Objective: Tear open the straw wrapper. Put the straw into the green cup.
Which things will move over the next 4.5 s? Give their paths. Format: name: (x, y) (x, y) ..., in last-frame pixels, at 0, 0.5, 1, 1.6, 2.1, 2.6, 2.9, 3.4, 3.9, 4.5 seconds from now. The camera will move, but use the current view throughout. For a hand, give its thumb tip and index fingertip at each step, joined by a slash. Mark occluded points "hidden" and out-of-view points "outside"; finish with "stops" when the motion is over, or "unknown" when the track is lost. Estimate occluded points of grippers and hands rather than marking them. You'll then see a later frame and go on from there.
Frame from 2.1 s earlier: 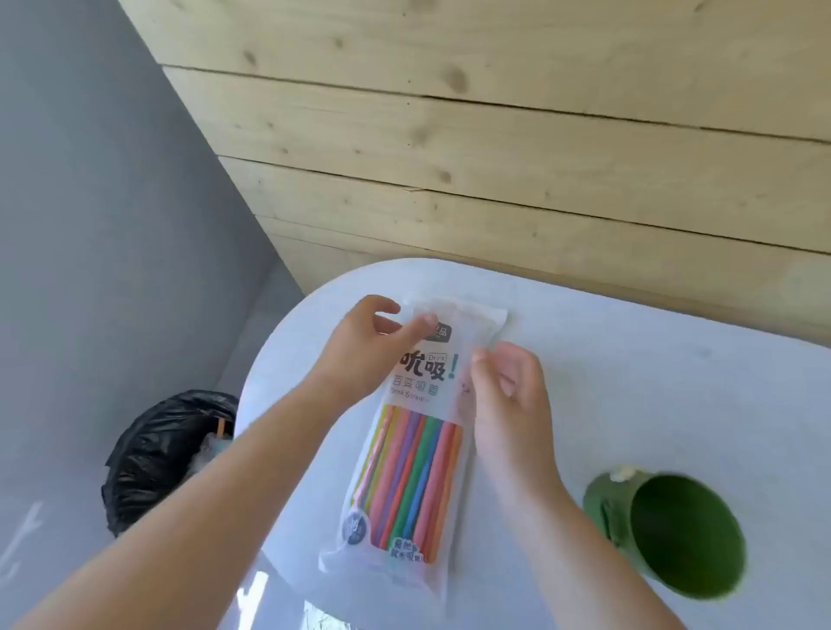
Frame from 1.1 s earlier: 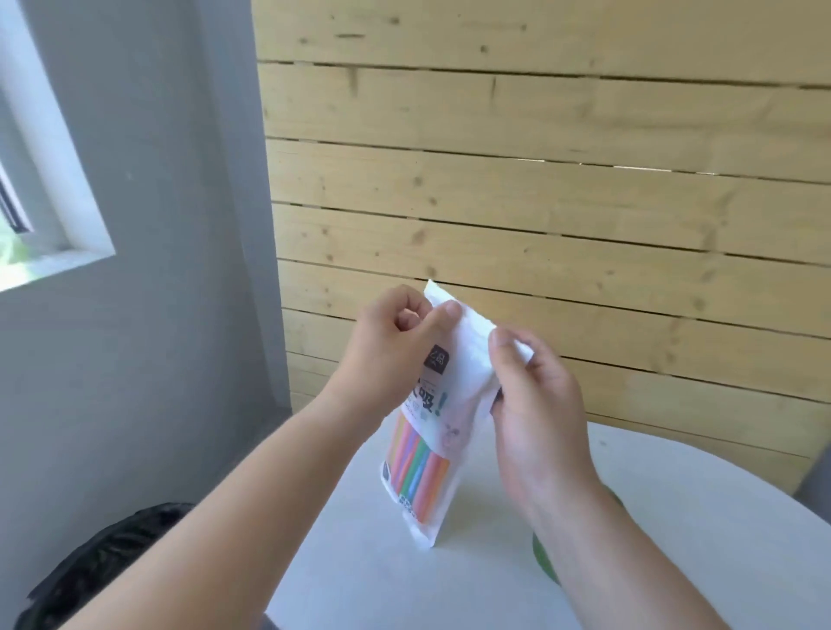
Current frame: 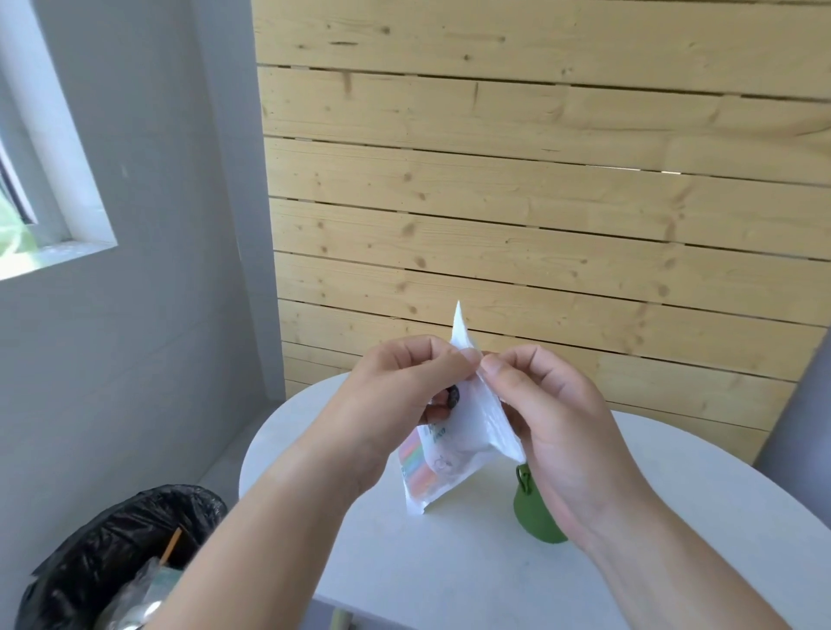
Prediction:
white plastic straw package: (452, 435) (456, 437) (463, 428) (466, 424) (472, 389) (422, 366) (379, 357) (429, 281) (366, 359) (362, 372)
left hand: (480, 356)/(471, 384) (477, 362)/(479, 383) (470, 369)/(471, 390) (473, 377)/(468, 399) (462, 338)/(439, 387) (387, 332)/(467, 346) (395, 314)/(421, 331) (492, 332)/(453, 311) (416, 339)/(406, 340) (413, 347)/(402, 354)
right hand: (486, 366)/(480, 387) (486, 361)/(479, 386) (487, 364)/(473, 382) (494, 356)/(493, 371) (534, 342)/(524, 359) (511, 358)/(508, 371) (499, 388)/(473, 392) (525, 398)/(476, 393) (511, 379)/(500, 414) (513, 380)/(512, 403)

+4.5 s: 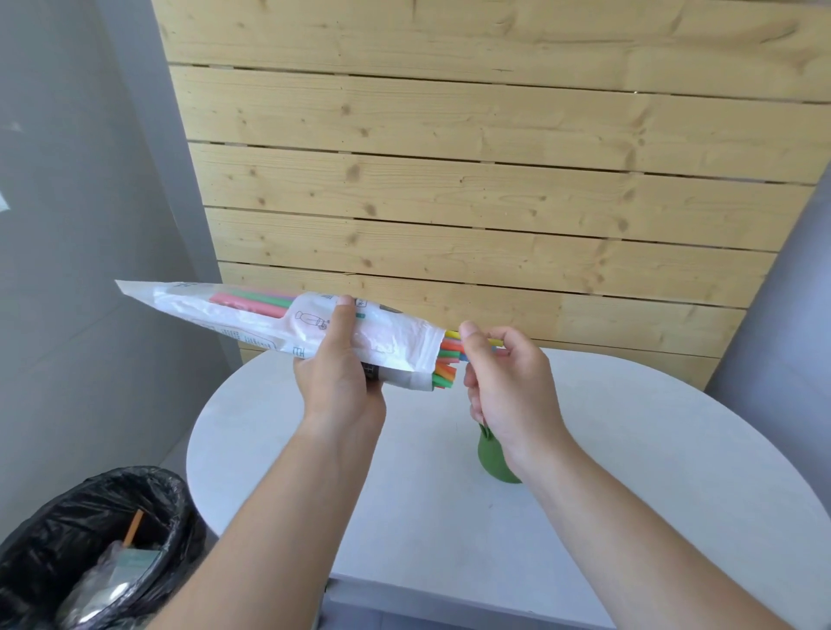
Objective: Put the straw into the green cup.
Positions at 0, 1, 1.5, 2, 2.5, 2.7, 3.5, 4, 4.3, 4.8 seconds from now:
white plastic straw package: (292, 327) (318, 352) (306, 354) (294, 355) (301, 355) (297, 356) (218, 373) (205, 383) (220, 376) (321, 362)
bunch of yellow, blue, pink and red straws: (467, 346) (553, 320) (596, 314) (620, 336) (543, 351) (534, 353) stops
thick purple straw: hidden (487, 356) (467, 413) (467, 413) (467, 413) (467, 413) (467, 413) (454, 416) (426, 339) (551, 351)
left hand: (357, 298)/(348, 307) (362, 318)/(370, 324) (354, 325)/(358, 327) (345, 323)/(351, 325) (352, 324)/(357, 327) (346, 322)/(350, 326) (271, 336)/(281, 336) (253, 345)/(265, 345) (271, 338)/(280, 337) (368, 331)/(379, 333)
right hand: (466, 324)/(466, 349) (642, 282)/(647, 301) (690, 274)/(696, 294) (679, 269)/(701, 287) (541, 285)/(565, 294) (513, 283)/(538, 287) (411, 409)/(417, 389) (429, 427)/(431, 415) (399, 323)/(400, 320) (558, 291)/(561, 294)

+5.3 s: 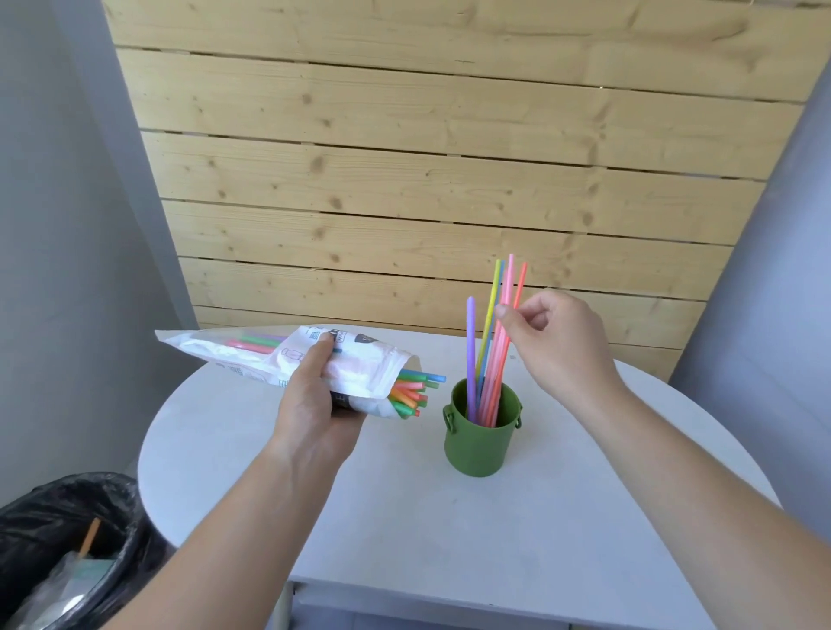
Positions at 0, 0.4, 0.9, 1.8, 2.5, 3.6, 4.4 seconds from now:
white plastic straw package: (292, 364) (286, 352) (274, 354) (277, 358) (290, 359) (280, 354) (264, 350)
bunch of green and blue straws: hidden (404, 376) (403, 368) (566, 336) (502, 341) (488, 330) (488, 330)
bunch of orange and pink straws: hidden hidden hidden hidden hidden (388, 371) (411, 359)
left hand: (340, 330)/(351, 332) (341, 320)/(352, 325) (328, 318)/(335, 323) (327, 325)/(333, 323) (339, 327)/(347, 329) (332, 322)/(343, 324) (318, 317)/(327, 320)
right hand: (500, 304)/(514, 329) (415, 360)/(423, 373) (428, 355)/(427, 366) (605, 280)/(617, 288) (498, 285)/(506, 282) (415, 371)/(416, 376) (459, 357)/(457, 357)

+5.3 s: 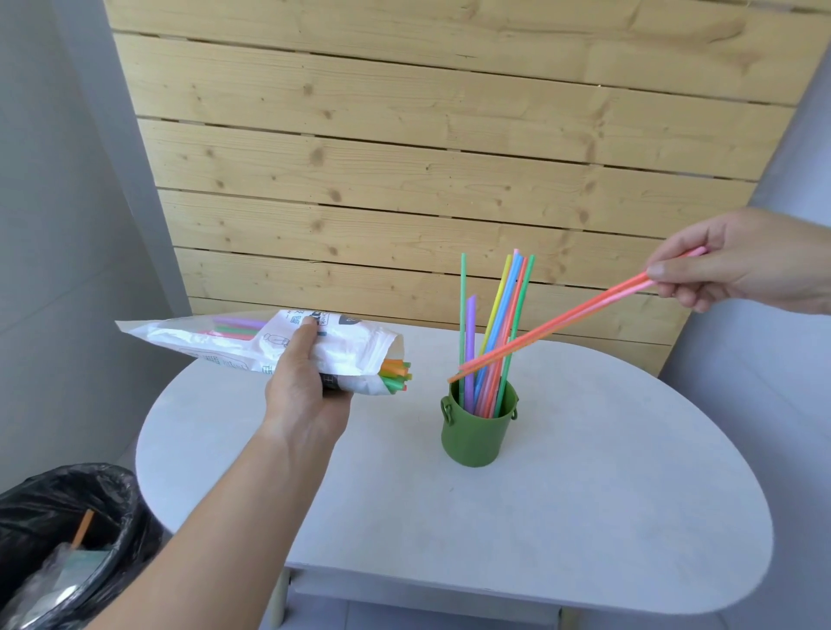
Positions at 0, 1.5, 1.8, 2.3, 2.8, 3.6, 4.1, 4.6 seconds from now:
white plastic straw package: (270, 347) (302, 351) (300, 349) (297, 346) (290, 340) (266, 336) (258, 339) (264, 342)
bunch of orange and pink straws: (575, 314) (506, 330) (481, 328) stops
bunch of orange, green and yellow straws: hidden hidden hidden hidden (413, 374) (429, 348) (544, 334) (550, 336)
left hand: (324, 315)/(329, 316) (352, 323)/(358, 326) (351, 322)/(355, 327) (347, 317)/(357, 320) (339, 314)/(345, 319) (323, 309)/(323, 312) (314, 309)/(315, 314) (324, 313)/(325, 317)
right hand: (638, 281)/(644, 290) (524, 284)/(528, 290) (512, 265)/(513, 223) (405, 371)/(416, 376) (423, 374)/(420, 375) (473, 348)/(467, 354) (631, 280)/(627, 286) (629, 285)/(631, 291)

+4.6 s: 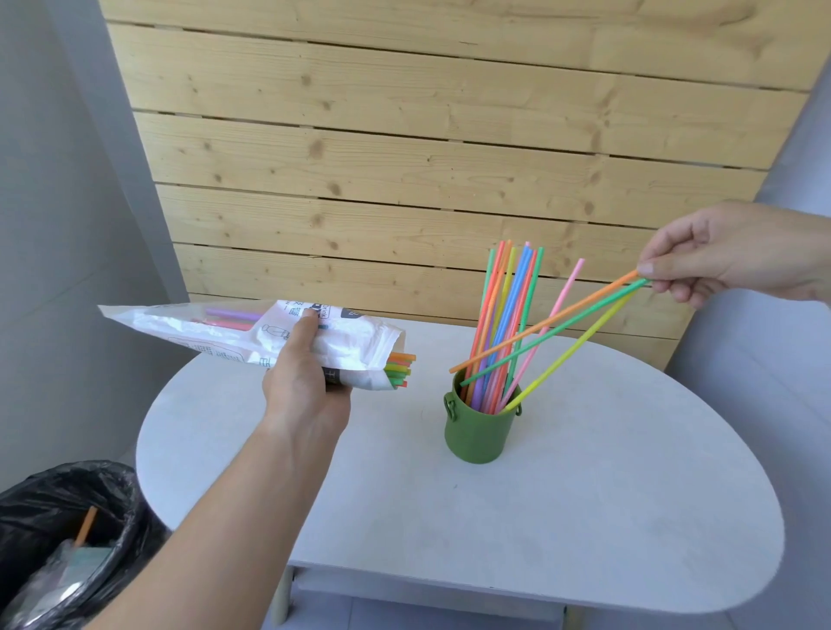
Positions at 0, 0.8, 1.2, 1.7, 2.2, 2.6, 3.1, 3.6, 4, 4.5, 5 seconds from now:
white plastic straw package: (264, 338) (269, 338) (271, 338) (277, 337) (277, 270) (276, 310) (271, 341) (274, 345) (266, 350) (248, 347) (267, 350)
bunch of orange, green and yellow straws: (556, 330) (555, 338) (505, 321) (496, 319) stops
bunch of pink, green and yellow straws: hidden hidden hidden hidden (440, 387) (431, 375) (424, 360) (423, 366) (424, 349) (479, 330) (594, 322)
left hand: (324, 309)/(325, 313) (324, 312)/(326, 316) (329, 311)/(330, 315) (332, 309)/(333, 311) (363, 279)/(340, 278) (347, 296)/(340, 294) (335, 312)/(333, 315) (340, 316)/(340, 323) (326, 316)/(330, 321) (307, 318)/(306, 321) (323, 322)/(327, 324)
right hand: (637, 277)/(639, 284) (629, 286)/(634, 287) (520, 256)/(515, 257) (534, 219)/(553, 209) (461, 345)/(438, 387) (441, 360)/(432, 379) (458, 336)/(455, 358) (448, 335)/(452, 360) (472, 322)/(481, 342) (549, 295)/(550, 310) (662, 270)/(665, 291)

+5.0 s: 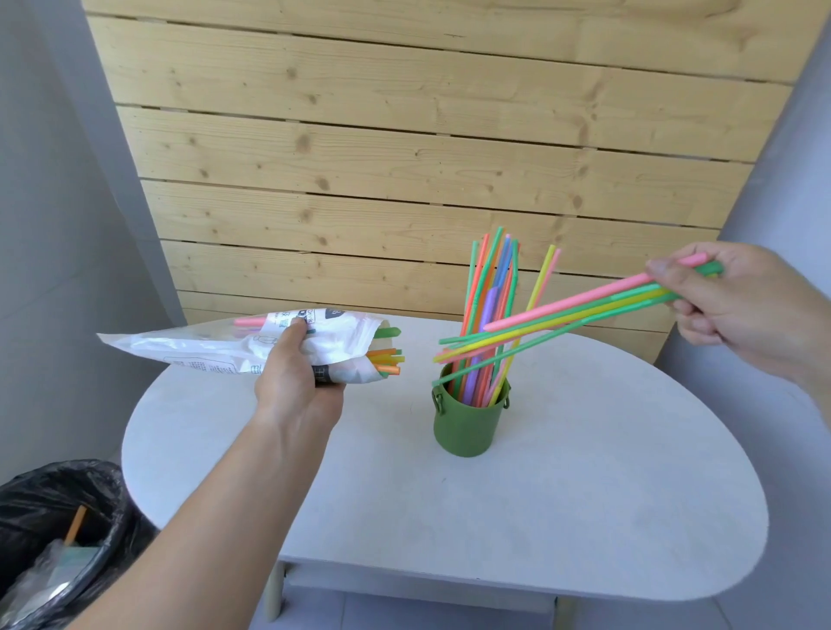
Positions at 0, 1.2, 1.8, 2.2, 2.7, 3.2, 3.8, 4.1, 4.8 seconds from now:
white plastic straw package: (253, 346) (256, 342) (257, 340) (261, 281) (265, 311) (271, 341) (254, 344) stops
bunch of pink, green and yellow straws: (574, 312) (471, 318) (473, 329) stops
bunch of thick pink, purple and green straws: hidden hidden hidden (256, 257) (424, 369) (410, 359) (488, 319) (559, 307) (628, 285)
left hand: (310, 317)/(314, 319) (314, 314)/(317, 317) (314, 308)/(321, 309) (335, 278)/(331, 274) (337, 299)/(330, 298) (333, 321)/(335, 325) (313, 319)/(318, 318) (314, 319)/(318, 320) (314, 321)/(314, 324)
right hand: (645, 261)/(648, 282) (466, 274)/(493, 265) (484, 223)/(501, 214) (458, 329)/(423, 382) (441, 342)/(433, 366) (423, 333)/(427, 356) (548, 277)/(550, 303) (618, 261)/(615, 290) (696, 222)/(703, 256)

